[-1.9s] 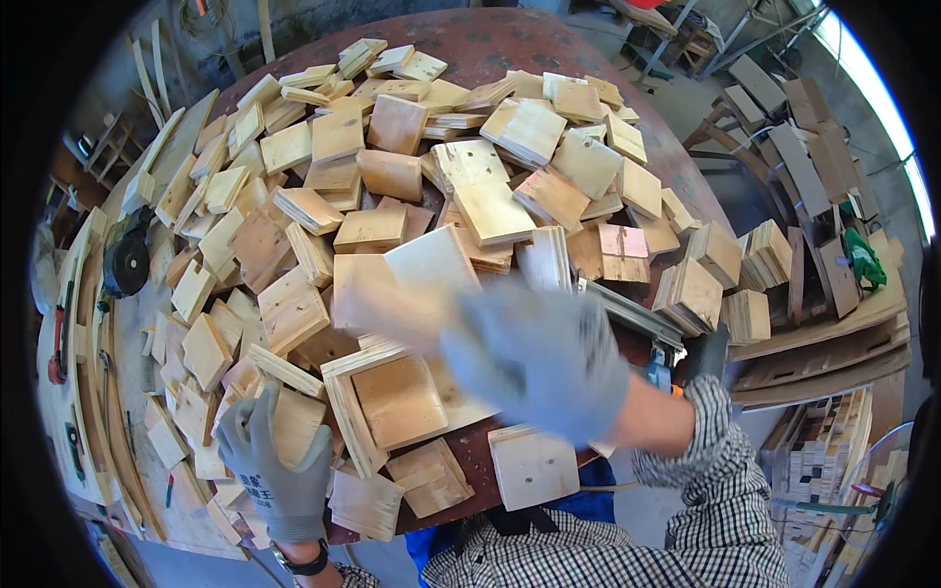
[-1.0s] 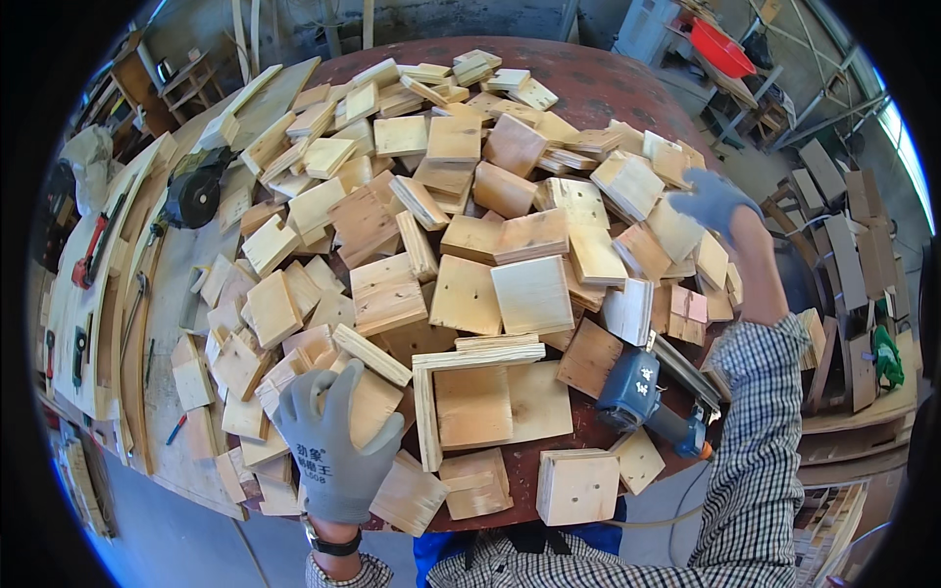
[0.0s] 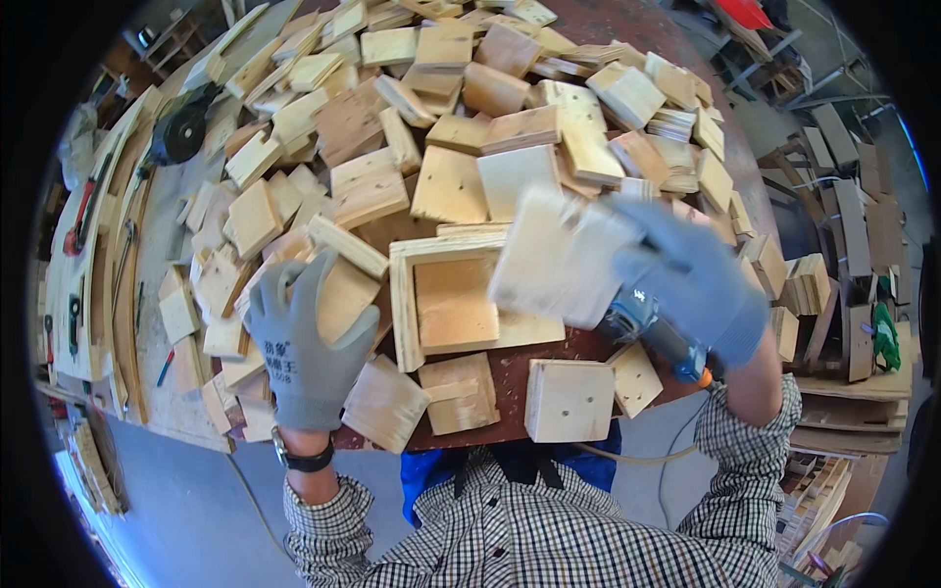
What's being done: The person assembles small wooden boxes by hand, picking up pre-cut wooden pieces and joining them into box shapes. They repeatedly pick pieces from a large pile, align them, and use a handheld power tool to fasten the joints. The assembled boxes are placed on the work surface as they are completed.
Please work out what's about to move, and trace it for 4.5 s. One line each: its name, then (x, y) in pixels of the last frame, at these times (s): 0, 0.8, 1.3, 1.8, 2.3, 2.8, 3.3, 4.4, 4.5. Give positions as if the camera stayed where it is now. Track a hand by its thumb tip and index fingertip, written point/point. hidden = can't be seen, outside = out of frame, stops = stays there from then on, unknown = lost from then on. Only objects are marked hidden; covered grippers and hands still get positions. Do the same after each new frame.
pale plywood square with small knots: (559, 257) (454, 302) (451, 303) (453, 302) (472, 298) (457, 293) (442, 294) (429, 304) (429, 304)
thick yellowish plywood square: (343, 298) (337, 301) (336, 301) (336, 298) (309, 301) (307, 304) (293, 304) (308, 307) (309, 308)
left hand: (359, 319)/(326, 261) (357, 318)/(327, 257) (355, 316)/(325, 256) (355, 311)/(325, 252) (333, 316)/(306, 253) (330, 319)/(304, 255) (319, 320)/(290, 257) (329, 323)/(301, 262) (329, 324)/(302, 263)
right hand: (621, 255)/(604, 206) (486, 351)/(483, 274) (484, 343)/(483, 270) (492, 342)/(486, 274) (547, 358)/(550, 321) (462, 368)/(454, 295) (452, 366)/(448, 295) (465, 428)/(471, 372) (464, 428)/(471, 373)

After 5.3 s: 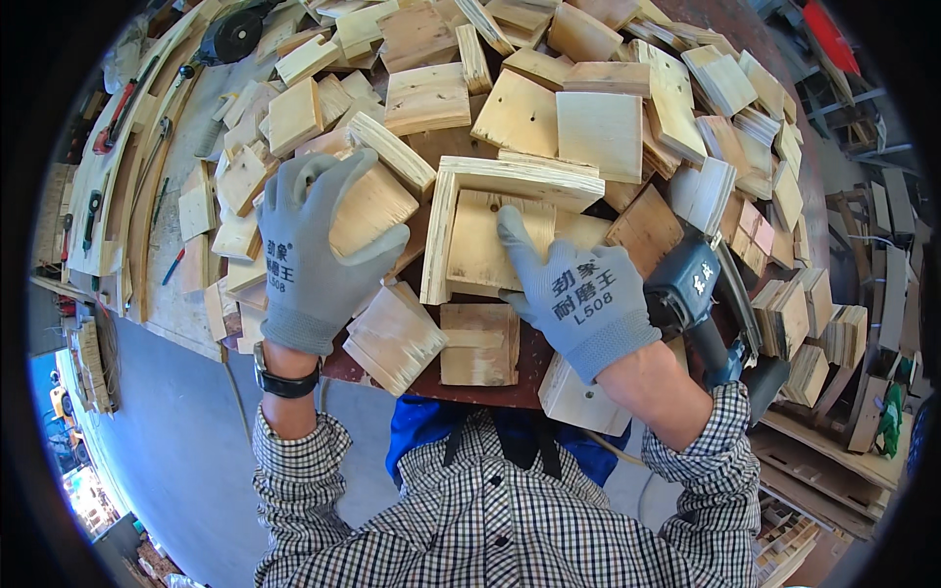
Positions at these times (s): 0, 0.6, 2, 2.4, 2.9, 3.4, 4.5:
thick yellowish plywood square: (366, 210) (347, 215) (337, 204) (439, 279) (369, 312) (528, 237) (504, 222)
stacked plywood block with two dark dots: (582, 397) (582, 397) (582, 397) (582, 397) (582, 397) (582, 397) (594, 359)
left hand: (388, 230)/(369, 157) (363, 237)/(352, 159) (362, 242)/(327, 167) (471, 333)/(399, 211) (410, 342)/(324, 272) (540, 291)/(558, 224) (500, 312)/(536, 250)
right hand: (538, 283)/(513, 220) (512, 288)/(496, 216) (512, 306)/(526, 212) (507, 304)/(535, 197) (696, 310)/(700, 263) (621, 269)/(633, 230) (588, 404)/(635, 323)

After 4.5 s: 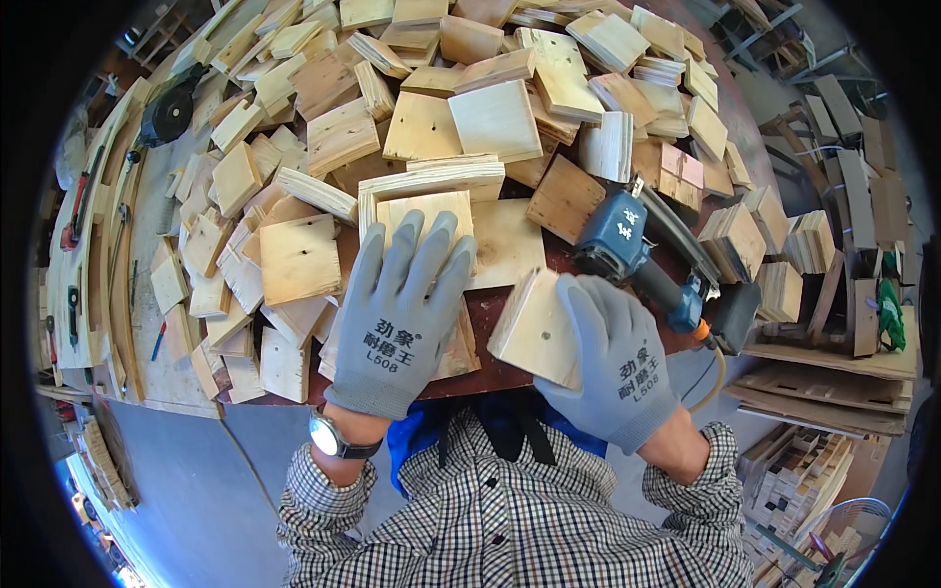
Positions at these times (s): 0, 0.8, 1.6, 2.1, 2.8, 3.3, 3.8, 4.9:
thick yellowish plywood square: (426, 228) (424, 229) (426, 222) (285, 294) (246, 276) (249, 282) (332, 320) (447, 390)
stacked plywood block with two dark dots: (541, 328) (512, 301) (528, 347) stops
dark brown wood square: (566, 198) (566, 198) (566, 198) (550, 194) (417, 248) (423, 246) (443, 298) (532, 208)
left hand: (445, 309)/(459, 244) (427, 310)/(461, 257) (406, 266)/(415, 212) (280, 345)/(247, 305) (275, 311)/(246, 271) (270, 322)/(244, 285) (347, 360)/(310, 305) (449, 422)/(426, 373)
right hand: (551, 373)/(567, 284) (531, 340)/(518, 264) (566, 243)/(594, 190) (556, 230)/(579, 143) (445, 288)/(424, 211) (471, 310)/(418, 189) (477, 364)/(433, 228) (574, 252)/(544, 206)

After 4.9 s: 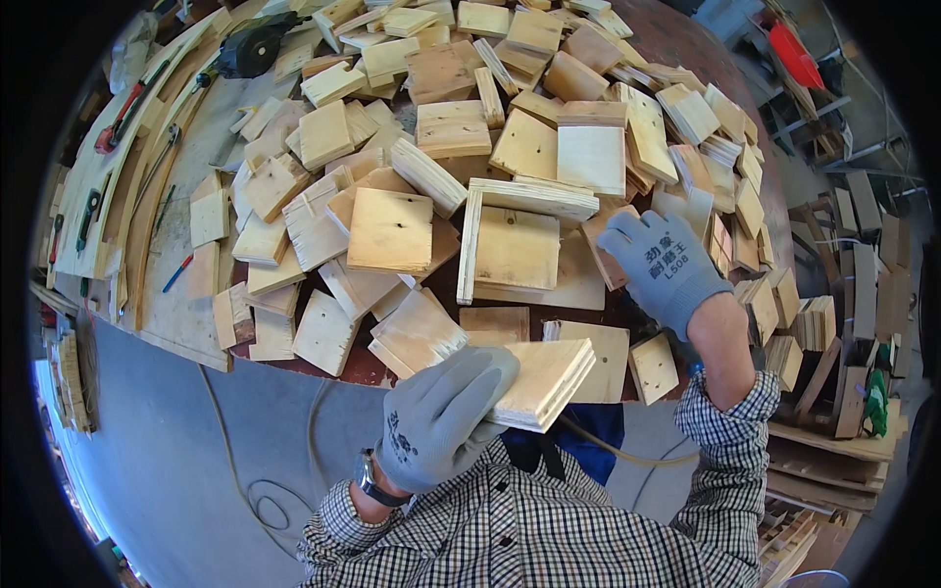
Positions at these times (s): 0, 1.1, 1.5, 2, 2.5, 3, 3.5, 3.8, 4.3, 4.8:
thick yellowish plywood square: (537, 382) (516, 255) (523, 247) (531, 249) (567, 323) (338, 173) (346, 167) stops
dark brown wood square: (607, 245) (593, 260) stops
white-faced plywood square: (591, 159) (591, 159) (603, 161) (611, 211) (627, 214) (610, 160) stops
yellow plywood square with two dark knots: (390, 231) (390, 231) (390, 231) (390, 231) (390, 231) (390, 231) (395, 235) (403, 247) (398, 233) (396, 232)
tan plywood square with white streaks: (418, 335) (418, 335) (418, 335) (418, 335) (418, 335) (418, 335) (418, 335) (418, 335) (411, 339) (498, 342)
left hand: (502, 421)/(501, 368) (492, 303)/(507, 255) (490, 293)/(503, 237) (487, 301)/(479, 240) (515, 362)/(537, 317) (319, 205)/(321, 158) (363, 262)/(379, 225) (384, 272)/(378, 222) (380, 260)/(366, 211) (377, 268)/(355, 215)
right hand: (632, 291)/(617, 247) (609, 186)/(640, 168) (610, 184)/(630, 164) (637, 252)/(647, 216) (650, 244)/(667, 210) (634, 172)/(647, 153) (634, 173)/(647, 149) (620, 180)/(644, 146) (431, 386)/(443, 332) (510, 413)/(519, 319)

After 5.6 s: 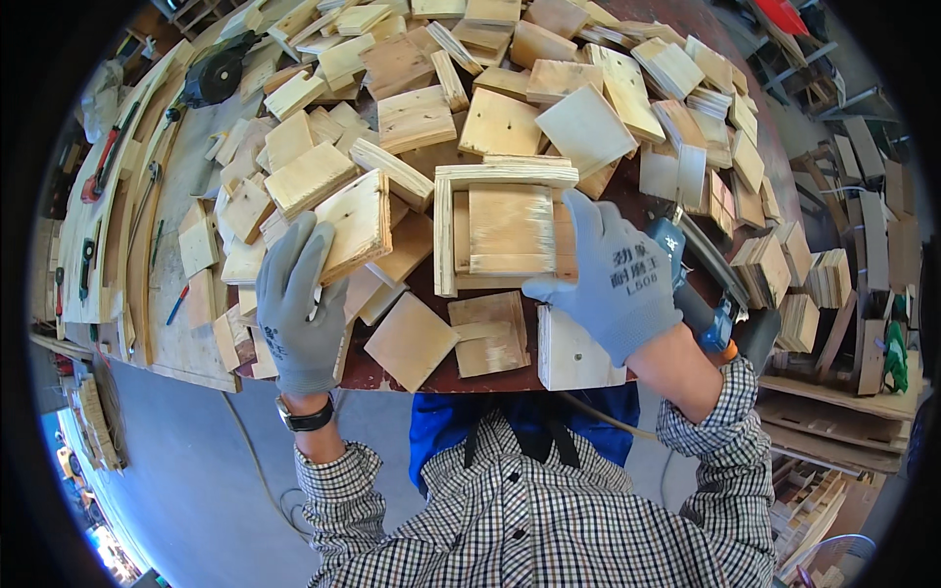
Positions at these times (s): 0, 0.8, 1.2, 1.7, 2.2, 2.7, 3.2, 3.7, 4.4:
yellow plywood square with two dark knots: (348, 225) (381, 232) (392, 236) (483, 241) (498, 224) (498, 227) (501, 220) (537, 188) (508, 92)
tan plywood square with white streaks: (512, 229) (492, 233) stops
smooth light-orange plywood square: (410, 341) (410, 341) (410, 341) (410, 341) (410, 341) (410, 341) (410, 341) (413, 331) (517, 301)
left hand: (329, 278)/(322, 230) (355, 277)/(349, 235) (365, 282)/(364, 238) (448, 283)/(453, 246) (463, 286)/(477, 221) (478, 277)/(478, 219) (409, 277)/(385, 219) (417, 372)/(406, 328) (484, 354)/(489, 305)
right hand: (540, 292)/(567, 205) (516, 278)/(519, 206) (523, 278)/(511, 212) (566, 256)/(566, 196) (541, 279)/(551, 212) (526, 279)/(540, 196) (531, 268)/(544, 188) (585, 229)/(584, 175) (540, 110)/(533, 86)

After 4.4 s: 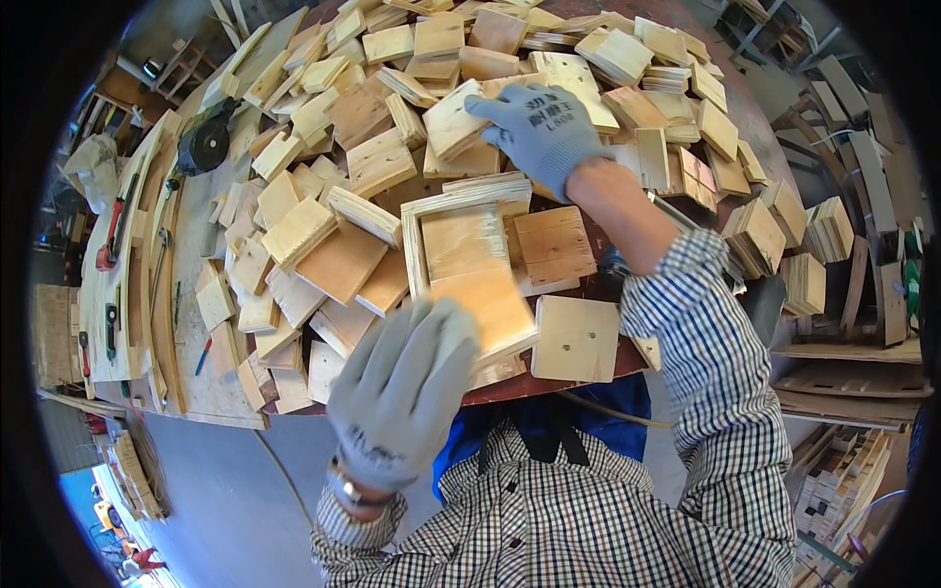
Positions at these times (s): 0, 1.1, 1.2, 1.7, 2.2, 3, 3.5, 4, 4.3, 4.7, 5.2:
tan plywood square with white streaks: (463, 243) (463, 243) (463, 243) (463, 243) (463, 243) (463, 243) (463, 243) (476, 248) (487, 252) (485, 230) (480, 226)
smooth light-orange plywood square: (484, 315) (468, 251) (465, 253) (478, 244) (476, 223) (526, 215) (493, 232) (491, 236) (479, 221) (474, 210) (472, 208)
orange-brown plywood piece: (344, 326) (344, 326) (344, 326) (344, 326) (350, 319) (338, 333) (366, 346) (377, 344) (386, 343) (437, 304) (444, 288)
left hand: (462, 366)/(456, 322) (459, 303)/(434, 260) (458, 304)/(434, 260) (475, 293)/(439, 251) (369, 367)/(350, 332) (317, 375)/(308, 342) (332, 385)/(313, 354) (342, 384)/(327, 351) (347, 384)/(333, 349) (387, 352)/(373, 311) (401, 340)/(392, 295)
right hand: (494, 128)/(484, 106) (506, 298)/(494, 219) (507, 296)/(490, 222) (514, 286)/(497, 222) (503, 263)/(503, 205) (557, 263)/(558, 197) (524, 273)/(518, 211) (519, 290)/(507, 210) (516, 258)/(510, 203) (511, 244)/(492, 177) (508, 238)/(486, 168)

